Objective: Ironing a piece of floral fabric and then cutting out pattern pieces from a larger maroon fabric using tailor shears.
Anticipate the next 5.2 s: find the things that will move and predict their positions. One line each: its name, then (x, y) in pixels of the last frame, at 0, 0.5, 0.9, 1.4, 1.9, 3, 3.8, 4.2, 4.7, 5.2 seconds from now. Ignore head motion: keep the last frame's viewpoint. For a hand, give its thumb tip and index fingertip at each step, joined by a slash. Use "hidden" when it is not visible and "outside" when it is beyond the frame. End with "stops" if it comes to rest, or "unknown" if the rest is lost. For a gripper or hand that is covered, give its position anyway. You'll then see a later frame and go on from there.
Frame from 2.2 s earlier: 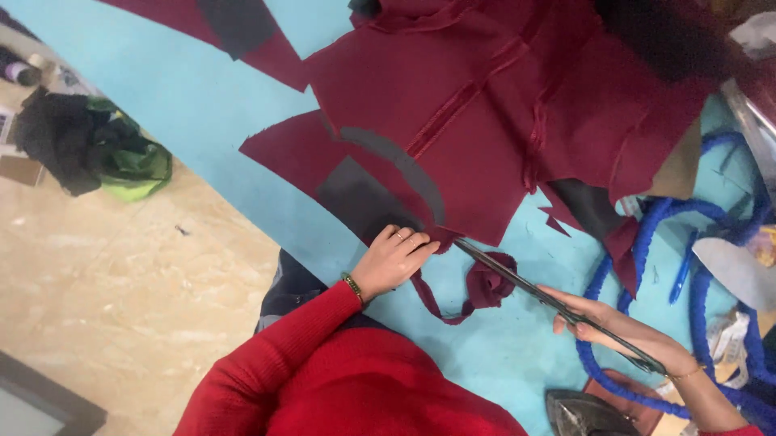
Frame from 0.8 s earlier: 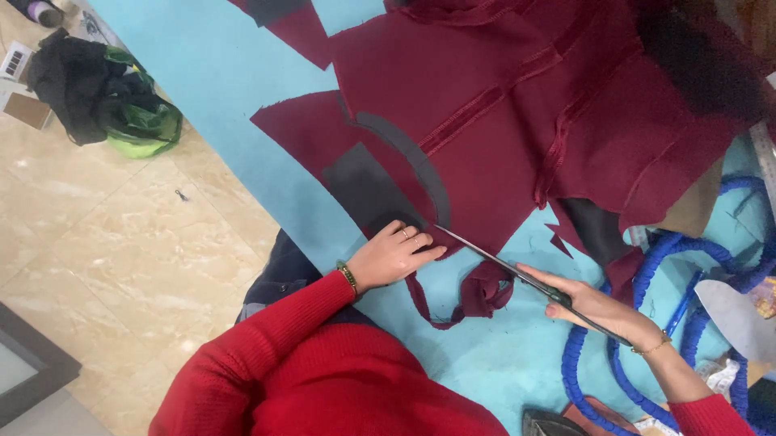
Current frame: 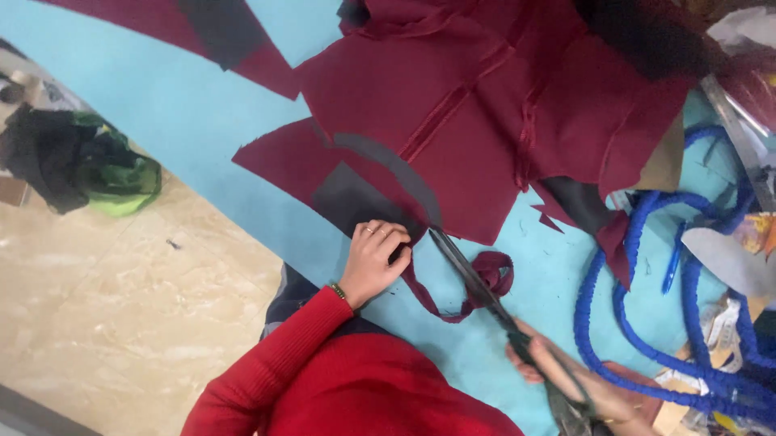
tailor shears: (500, 315) (451, 312) (450, 312) (450, 316) (449, 319) (470, 299) (479, 277) (485, 274) (490, 262) (486, 255)
right hand: (536, 344)/(508, 324) (469, 334)/(435, 310) (455, 335)/(442, 300) (462, 334)/(436, 308) (456, 333)/(432, 331) (475, 313)/(462, 325) (492, 292)/(463, 295) (492, 283)/(484, 303) (503, 272)/(482, 285) (494, 267)/(492, 284)

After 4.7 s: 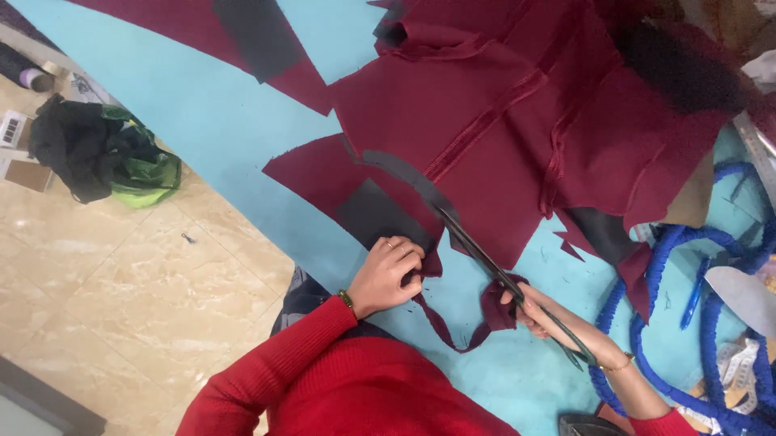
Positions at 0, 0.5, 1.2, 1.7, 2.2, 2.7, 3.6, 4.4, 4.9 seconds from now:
tailor shears: (509, 286) (505, 278) (496, 263) (497, 268) (484, 252) (484, 252) (481, 242) (477, 226) (486, 231)
left hand: (417, 273)/(415, 272) (417, 272)/(415, 271) (416, 273)/(417, 270) (419, 266)/(416, 245) (372, 181)/(369, 142) (372, 181)/(368, 144) (370, 182)/(366, 145) (371, 184)/(366, 146) (371, 185)/(361, 142)
right hand: (522, 298)/(499, 308) (513, 292)/(509, 307) (508, 274)/(492, 290) (505, 279)/(497, 297) (491, 262)/(482, 280) (483, 261)/(501, 278) (479, 251)/(497, 268) (485, 234)/(480, 254) (496, 239)/(480, 257)

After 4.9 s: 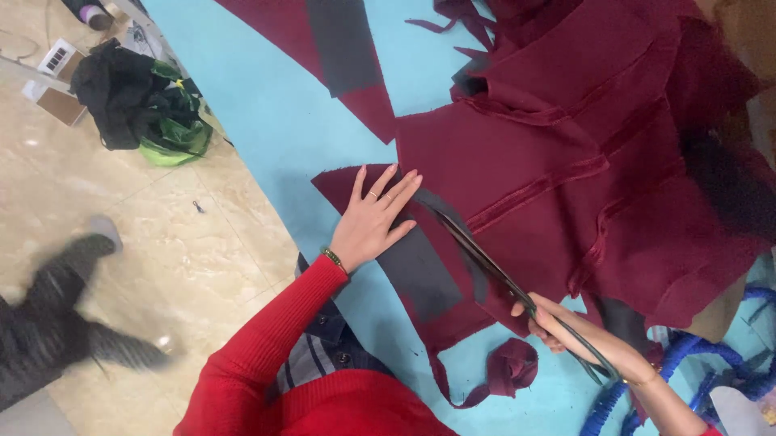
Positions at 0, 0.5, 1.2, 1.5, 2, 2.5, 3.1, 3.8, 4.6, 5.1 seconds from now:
tailor shears: (521, 297) (518, 264) (524, 260) (527, 258) (525, 241) (528, 238) (524, 234) (527, 301) (460, 337) (425, 280)
maroon offcut with grey patch and long tail: (405, 257) (405, 257) (405, 257) (405, 257) (405, 257) (405, 257) (405, 257) (401, 255) (391, 255) (387, 253)
left hand: (418, 220)/(421, 177) (417, 218)/(415, 172) (418, 219)/(415, 173) (418, 219)/(415, 172) (419, 219)/(413, 169) (419, 218)/(414, 170) (420, 221)/(414, 170) (418, 220)/(413, 172) (373, 239)/(397, 240) (372, 238)/(395, 239)
right hand: (533, 309)/(508, 320) (529, 279)/(507, 288) (521, 271)/(532, 284) (522, 269)/(542, 280) (530, 258)/(524, 264) (525, 256)/(540, 259) (523, 251)/(524, 254) (532, 317)/(516, 329) (466, 362)/(439, 334) (426, 292)/(406, 276)

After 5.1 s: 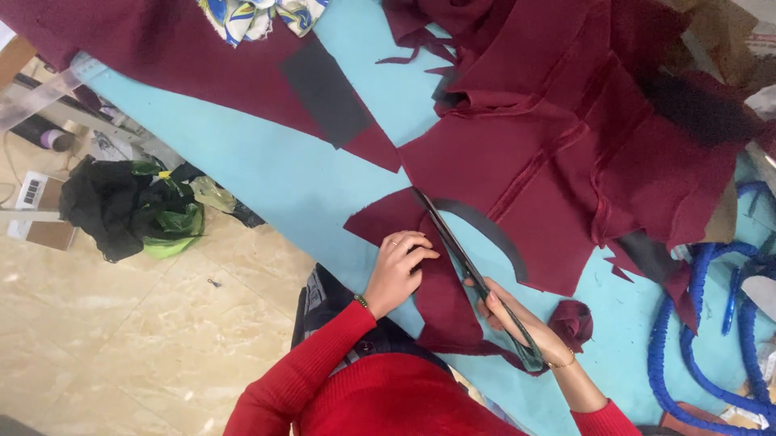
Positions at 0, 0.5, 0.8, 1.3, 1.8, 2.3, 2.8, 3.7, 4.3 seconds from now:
tailor shears: (479, 283) (468, 277) (469, 278) (458, 293) (448, 332) (484, 354) (483, 366) (513, 363) (494, 348)
large seamed maroon garment: (578, 148) (578, 148) (578, 148) (578, 148) (578, 148) (578, 148) (620, 178) (665, 215) (665, 215)
maroon offcut with grey patch and long tail: (424, 269) (424, 269) (426, 270) (420, 274) (394, 285) stops
curved maroon piece with grey interfacing: (489, 226) (489, 226) (489, 226) (489, 226) (489, 226) (489, 226) (489, 226) (479, 218) (466, 197)
left hand: (414, 262)/(435, 256) (412, 264)/(433, 257) (413, 267)/(433, 258) (388, 187)/(397, 179) (428, 218)/(457, 196) (428, 158)/(426, 124) (596, 174)/(591, 150) (420, 188)/(414, 166) (403, 163)/(396, 162)
right hand: (486, 294)/(459, 285) (466, 283)/(455, 297) (463, 282)/(469, 302) (451, 334)/(471, 306) (418, 357)/(463, 323) (452, 374)/(488, 356) (458, 401)/(490, 376) (501, 378)/(498, 361) (479, 366)/(483, 350)

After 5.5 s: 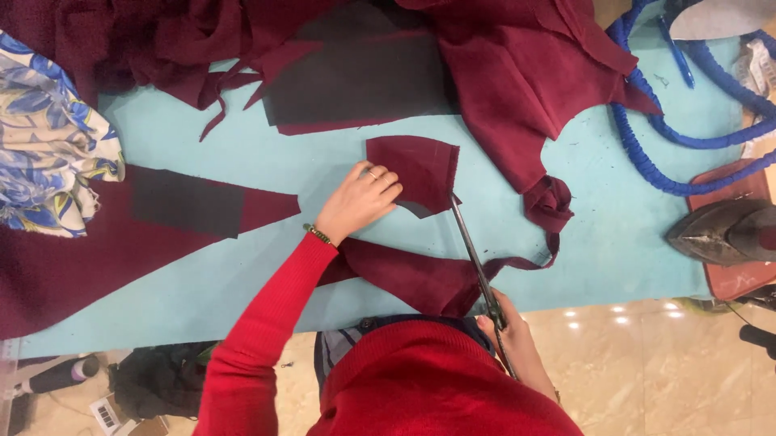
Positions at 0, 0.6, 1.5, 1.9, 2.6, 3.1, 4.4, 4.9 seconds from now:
tailor shears: (485, 288) (481, 294) (481, 294) (480, 291) (477, 287) (477, 286) (491, 275) (492, 269)
left hand: (393, 194)/(394, 187) (383, 186)/(392, 193) (367, 190)/(376, 201) (376, 192)/(385, 200) (350, 203)/(365, 193) (413, 202)/(406, 192) (420, 200)/(386, 162) (420, 202)/(386, 162)
right hand: (478, 314)/(480, 288) (473, 315)/(475, 289) (472, 315)/(477, 286) (472, 315)/(476, 288) (471, 314)/(480, 297) (470, 309)/(476, 294) (505, 286)/(490, 268) (494, 280)/(504, 300)

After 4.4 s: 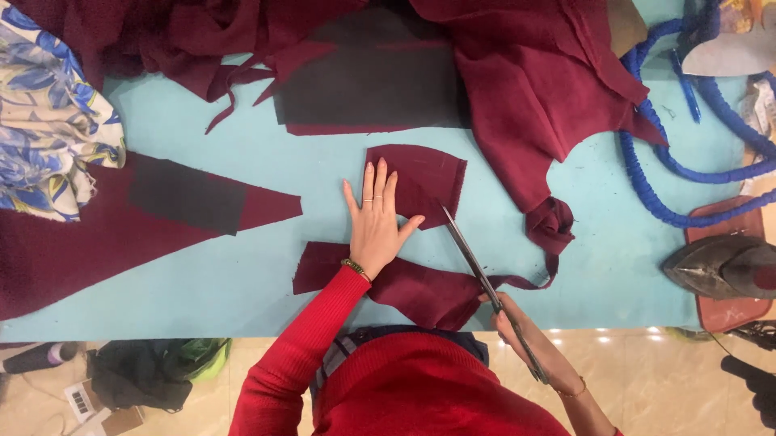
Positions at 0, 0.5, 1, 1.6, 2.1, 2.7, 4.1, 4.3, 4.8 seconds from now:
tailor shears: (491, 294) (491, 287) (492, 259) (490, 247) (477, 217) (475, 213) (463, 186) (485, 186) (509, 230)
curved maroon piece with grey interfacing: (415, 184) (415, 184) (415, 184) (415, 184) (415, 184) (415, 184) (415, 184) (415, 184) (395, 191)
small maroon fabric trimming: hidden hidden hidden hidden (424, 156) (424, 156) (424, 156) (437, 148) (447, 159)
left hand: (425, 212)/(394, 171) (424, 215)/(393, 172) (426, 214)/(386, 167) (428, 215)/(379, 166) (427, 219)/(375, 164) (427, 218)/(374, 163) (425, 220)/(374, 165) (434, 227)/(394, 173) (438, 225)/(426, 225)
right hand: (504, 307)/(491, 288) (492, 299)/(501, 320) (493, 271)/(493, 286) (493, 257)/(499, 276) (479, 232)/(473, 225) (480, 222)/(489, 243) (470, 201)/(485, 208) (486, 202)/(490, 208) (514, 247)/(503, 256)

